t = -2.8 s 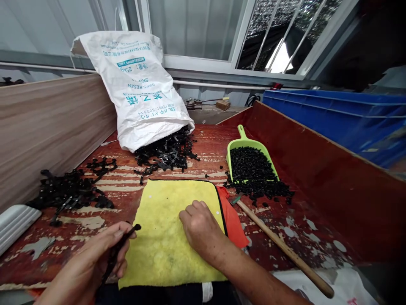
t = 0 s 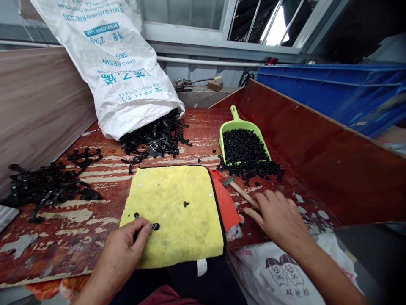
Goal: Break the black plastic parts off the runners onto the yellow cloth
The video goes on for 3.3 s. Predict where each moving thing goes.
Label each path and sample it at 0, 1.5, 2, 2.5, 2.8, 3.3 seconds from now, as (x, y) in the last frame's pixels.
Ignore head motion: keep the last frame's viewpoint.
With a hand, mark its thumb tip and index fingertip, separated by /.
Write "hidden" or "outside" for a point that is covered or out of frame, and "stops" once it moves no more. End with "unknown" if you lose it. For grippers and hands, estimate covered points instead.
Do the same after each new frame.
wooden-handled hammer: (255, 204) (193, 229) (233, 195) (242, 203) stops
branched black plastic runner: (141, 227) (141, 227) (143, 228) (135, 245) (139, 249) (150, 244)
small black plastic pin: (155, 226) (156, 226) (157, 232) (149, 253) (148, 260) (156, 252)
small black plastic pin: (186, 204) (186, 204) (186, 204) (179, 211) (174, 216) (166, 225)
left hand: (153, 223)/(150, 237) (150, 224)/(150, 237) (143, 226)/(143, 211) (142, 229)/(138, 229) (145, 228)/(145, 244) (156, 228)/(151, 245)
right hand: (245, 204)/(249, 202) (202, 244)/(186, 220) (231, 195)/(226, 186) (177, 212)/(179, 214) (178, 221)/(166, 211) (169, 226)/(168, 227)

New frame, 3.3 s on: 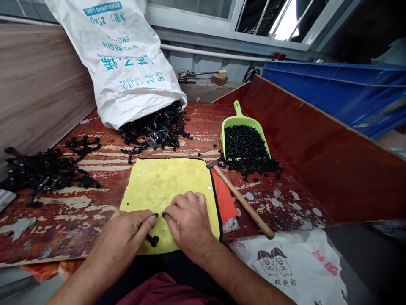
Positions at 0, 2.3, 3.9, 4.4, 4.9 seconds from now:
wooden-handled hammer: (240, 197) (239, 194) (200, 220) (232, 207) (232, 207)
branched black plastic runner: (148, 233) hidden hidden (152, 211) (155, 212)
right hand: (168, 216)/(167, 217) (233, 190)/(241, 189) (215, 234)/(204, 211) (261, 190)/(254, 192) (239, 169)/(238, 165)

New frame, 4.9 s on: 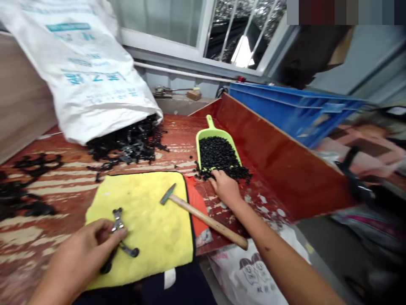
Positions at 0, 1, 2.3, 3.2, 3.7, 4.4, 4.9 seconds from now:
branched black plastic runner: (118, 237) (81, 265) (74, 273) (58, 273) (61, 260) (53, 267) (101, 242)
left hand: (121, 232)/(106, 244) (101, 250)/(102, 250) (102, 255)/(106, 261) (85, 258)/(91, 263) (86, 252)/(82, 260) (84, 254)/(79, 259) (119, 234)/(112, 242)
right hand: (211, 179)/(211, 175) (143, 223)/(135, 219) (105, 263)/(103, 260) (131, 216)/(133, 219) (127, 235)/(124, 241) (123, 243)/(119, 244) (127, 237)/(126, 235)

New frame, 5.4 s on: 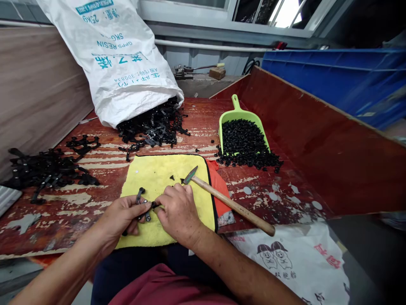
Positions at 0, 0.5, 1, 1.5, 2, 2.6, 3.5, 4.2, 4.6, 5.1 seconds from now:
wooden-handled hammer: (228, 202) (228, 202) (228, 202) (231, 192) (194, 210) (193, 209) (230, 190) (240, 199) (240, 199) (237, 191)
right hand: (157, 207)/(158, 207) (158, 207)/(159, 207) (181, 197)/(180, 189) (229, 197)/(226, 190) (204, 220)/(187, 200) (201, 220)/(188, 197) (231, 191)/(226, 182) (156, 205)/(157, 206) (187, 192)/(186, 188) (238, 201)/(232, 191)

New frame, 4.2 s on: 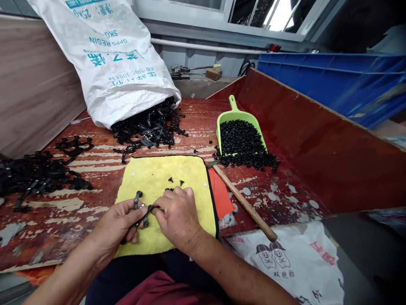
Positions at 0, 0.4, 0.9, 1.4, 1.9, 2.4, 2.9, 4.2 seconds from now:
wooden-handled hammer: (241, 200) (241, 200) (239, 193) (185, 218) (183, 218) (180, 220) (233, 187) (246, 201)
branched black plastic runner: (140, 209) (140, 208) (141, 209) (138, 209) (138, 209) (139, 210) (131, 211) (124, 233)
left hand: (154, 208)/(145, 215) (154, 206)/(145, 213) (153, 206)/(143, 211) (151, 207)/(144, 211) (152, 209)/(143, 211) (153, 207)/(145, 210) (136, 209)/(132, 212) (127, 230)/(128, 230)
right hand: (155, 209)/(156, 210) (188, 195)/(186, 190) (239, 202)/(232, 192) (200, 229)/(184, 205) (199, 226)/(183, 202) (197, 227)/(183, 203) (235, 190)/(232, 183) (159, 227)/(164, 221)

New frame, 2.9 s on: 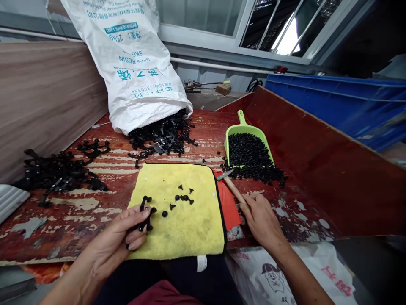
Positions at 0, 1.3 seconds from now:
wooden-handled hammer: (241, 199) (258, 214)
branched black plastic runner: (146, 215) (139, 236)
left hand: (151, 213)/(146, 217) (142, 233)/(142, 234)
right hand: (243, 203)/(240, 195) (175, 232)/(177, 227)

